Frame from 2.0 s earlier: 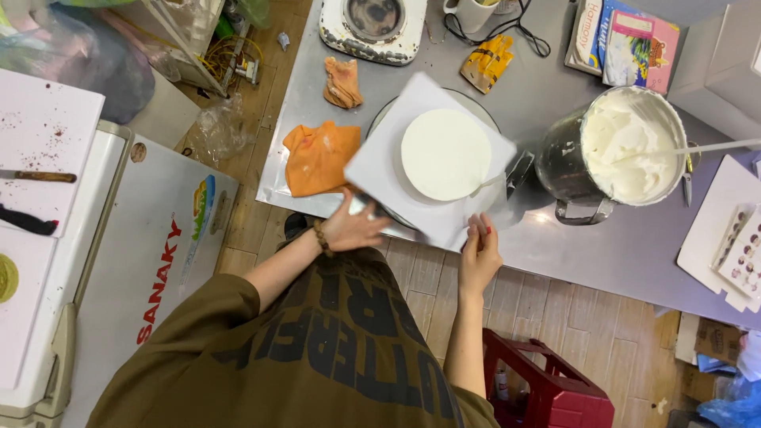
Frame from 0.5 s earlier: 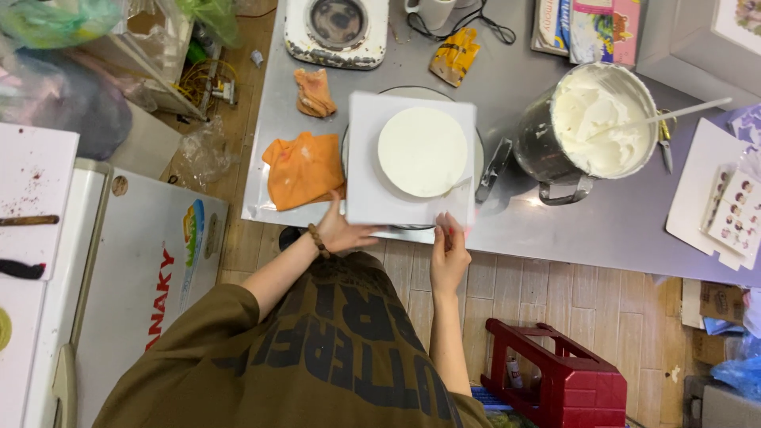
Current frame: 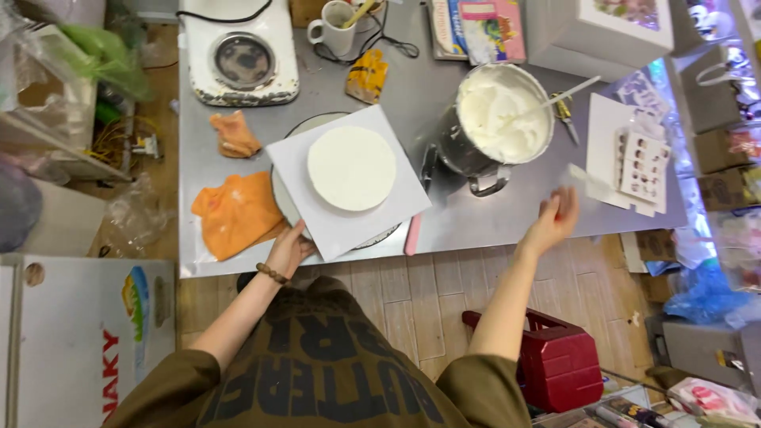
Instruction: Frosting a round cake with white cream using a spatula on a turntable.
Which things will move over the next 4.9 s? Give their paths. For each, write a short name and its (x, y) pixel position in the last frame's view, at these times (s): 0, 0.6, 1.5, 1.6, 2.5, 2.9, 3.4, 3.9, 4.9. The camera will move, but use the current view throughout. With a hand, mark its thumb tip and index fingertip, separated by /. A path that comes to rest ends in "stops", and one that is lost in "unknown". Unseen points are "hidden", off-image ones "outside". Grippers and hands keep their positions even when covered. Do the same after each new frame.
round white cake on square board: (352, 168) (348, 173) (346, 182) (347, 179) (381, 193) (368, 189) (345, 184) (344, 184) (351, 189)
round cake turntable: (340, 181) (340, 184) (339, 192) (340, 188) (368, 201) (354, 198) (334, 196) (336, 197) (344, 202)
clear plastic scraper: (581, 182) (548, 148) (535, 185) (538, 188) (428, 346) (471, 302) (461, 212) stops
long white plastic spatula: (552, 101) (552, 101) (552, 101) (552, 101) (552, 101) (552, 101) (552, 101) (525, 131) (505, 136)
left hand: (300, 221)/(310, 219) (315, 234)/(326, 231) (258, 204)/(276, 206) (265, 205)/(279, 204) (301, 209)/(302, 198) (316, 254)/(322, 241) (314, 265)/(330, 261) (309, 260)/(311, 240) (309, 261)/(310, 238)
right hand: (559, 196)/(572, 188) (556, 174)/(554, 151) (557, 171)/(548, 176) (550, 185)/(539, 192) (425, 351)/(432, 354) (464, 311)/(477, 315) (510, 224)/(532, 219) (546, 124)/(551, 117) (523, 138)/(524, 137)

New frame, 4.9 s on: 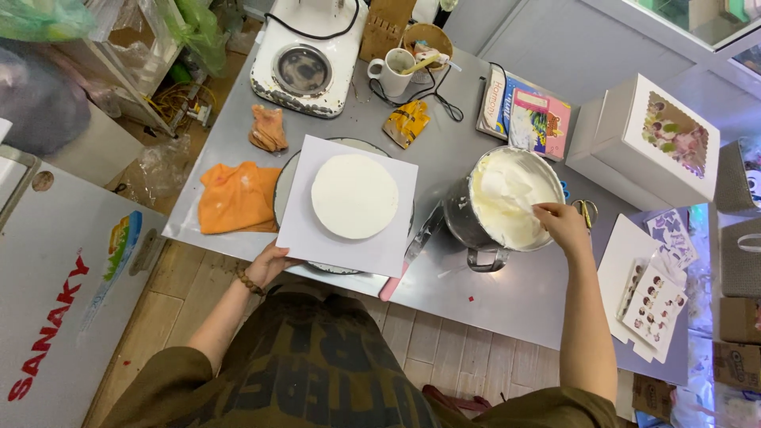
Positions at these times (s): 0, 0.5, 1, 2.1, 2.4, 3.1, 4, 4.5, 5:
long white plastic spatula: (520, 202) (530, 200) (525, 216) (511, 211) (480, 195) hidden hidden hidden hidden
pink-handled metal icing spatula: (413, 251) (413, 251) (413, 251) (413, 251) (413, 251) (429, 260) (379, 240) (381, 221) (373, 215)
left hand: (286, 247)/(299, 227) (286, 238)/(303, 226) (285, 219)/(301, 208) (275, 217)/(294, 208) (273, 215)/(294, 207) (280, 219)/(298, 213) (274, 203)/(293, 203) (274, 206)/(294, 206) (278, 214)/(292, 206)
right hand: (535, 211)/(538, 210) (536, 227)/(535, 225) (505, 242)/(498, 233) (507, 216)/(509, 213) (417, 262)/(428, 259) (414, 293)/(421, 273) (387, 273)/(380, 253) (394, 250)/(389, 230) (390, 246)/(389, 226)

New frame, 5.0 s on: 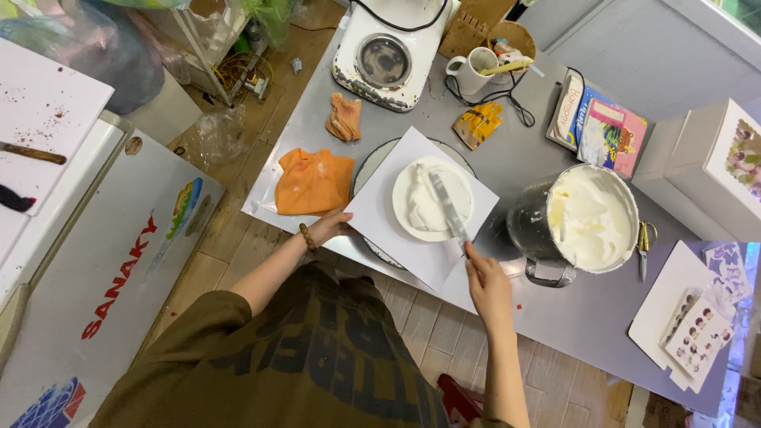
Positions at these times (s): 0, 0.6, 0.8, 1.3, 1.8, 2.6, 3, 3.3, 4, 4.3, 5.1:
pink-handled metal icing spatula: (459, 231) (469, 218) (478, 235) (487, 249) (461, 251) (451, 249) (472, 246) (477, 246) (458, 252) (468, 246) (457, 242)
left hand: (350, 213)/(360, 204) (357, 240)/(365, 228) (357, 239)/(364, 227) (352, 230)/(356, 211) (338, 209)/(354, 213) (298, 180)/(349, 182) (304, 181)/(353, 189) (314, 182)/(357, 195) (302, 175)/(350, 182) (335, 191)/(378, 216) (340, 187)/(373, 218)
right hand: (475, 263)/(476, 244) (478, 243)/(475, 225) (482, 279)/(484, 257) (498, 284)/(499, 264) (465, 294)/(465, 274) (462, 286)/(463, 267) (472, 284)/(473, 267) (478, 286)/(480, 268) (467, 291)/(470, 270) (472, 286)/(475, 267) (461, 283)/(464, 265)

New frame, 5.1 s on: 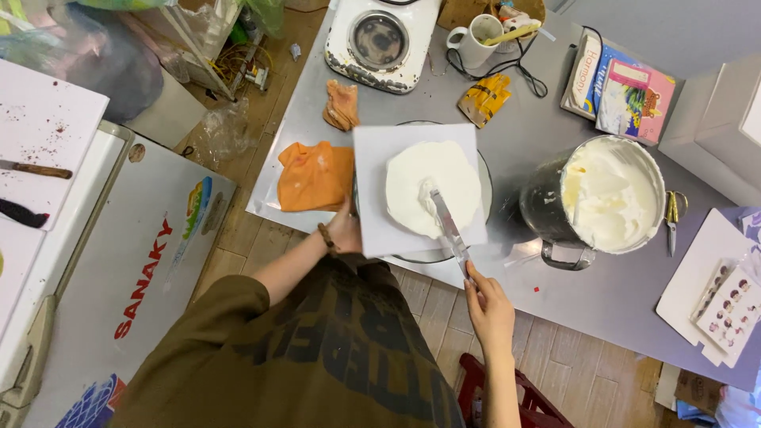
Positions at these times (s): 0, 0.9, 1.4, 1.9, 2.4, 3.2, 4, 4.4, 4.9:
pink-handled metal icing spatula: (458, 246) (455, 251) (455, 251) (459, 255) (444, 253) (430, 267) (593, 343) (681, 256) (645, 207)
left hand: (340, 187)/(377, 215) (348, 198)/(387, 220) (339, 195)/(385, 209) (311, 172)/(359, 176) (323, 177)/(375, 185) (318, 201)/(373, 213) (314, 193)/(363, 215) (337, 214)/(385, 236) (343, 240)/(393, 248)
right hand: (466, 285)/(469, 266) (462, 287)/(465, 267) (462, 289)/(467, 270) (464, 290)/(469, 269) (453, 290)/(458, 271) (436, 297)/(432, 276) (574, 377)/(597, 365) (697, 275)/(695, 265) (655, 211)/(651, 215)

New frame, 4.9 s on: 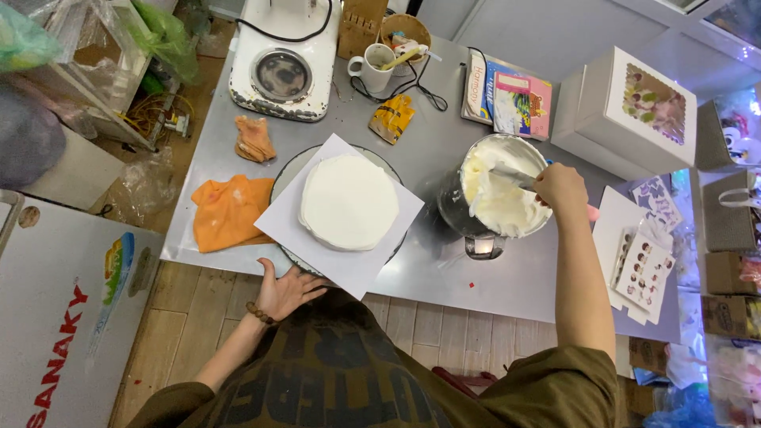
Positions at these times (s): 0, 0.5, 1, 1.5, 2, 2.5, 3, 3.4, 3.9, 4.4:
pink-handled metal icing spatula: (531, 183) (541, 196) (386, 228) (281, 206) (259, 191) (262, 209) (250, 194) (444, 120) (540, 161) (542, 191)
left hand: (257, 257)/(316, 258) (254, 261)/(311, 252) (211, 232)/(262, 221) (295, 259)/(297, 236) (305, 269)/(306, 243) (294, 256)/(289, 234) (243, 238)/(282, 235) (269, 249)/(287, 248) (272, 262)/(273, 246) (273, 260)/(272, 244)
right hand: (539, 185)/(539, 190) (551, 209)/(547, 204) (416, 245)/(398, 219) (292, 199)/(302, 202) (270, 186)/(279, 185) (278, 205)/(284, 205) (257, 193)/(261, 195) (469, 129)/(464, 115) (555, 162)/(556, 166) (551, 195)/(548, 196)

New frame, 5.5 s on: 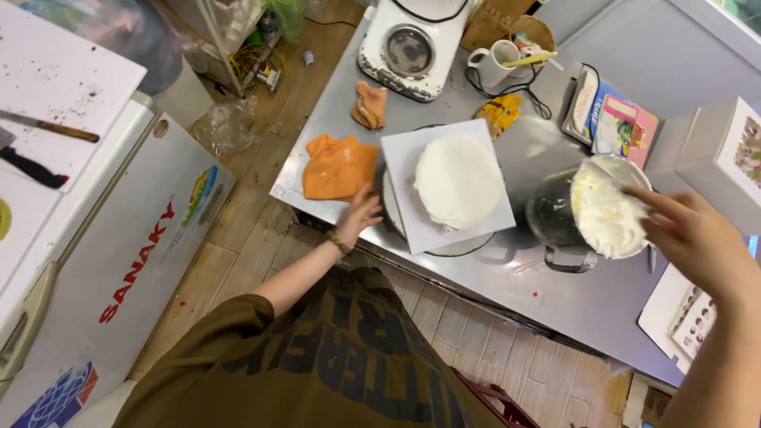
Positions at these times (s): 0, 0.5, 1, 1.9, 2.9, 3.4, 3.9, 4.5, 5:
round white cake on square board: (458, 182) (448, 171) (446, 172) (444, 172) (440, 171) (435, 167) (445, 170) (440, 167) (455, 171)
round cake turntable: (442, 193) (434, 182) (432, 186) (429, 182) (423, 180) (424, 177) (439, 181) (431, 179) (439, 180)
pink-handled metal icing spatula: (636, 196) (432, 141) (423, 151) (414, 128) (421, 131) (704, 189) (650, 181) (650, 213) (561, 164)
left hand: (371, 198)/(367, 184) (397, 226)/(388, 214) (398, 232)/(384, 220) (395, 231)/(381, 214) (370, 203)/(362, 185) (379, 219)/(372, 209) (405, 229)/(394, 224) (373, 201)/(364, 193) (376, 183)/(374, 173)
right hand: (642, 225)/(627, 189) (436, 144)/(439, 146) (442, 144)/(436, 152) (428, 122)/(426, 128) (429, 131)/(417, 125) (727, 187)/(720, 189) (655, 185)/(655, 182) (667, 225)/(654, 222) (598, 191)/(580, 166)

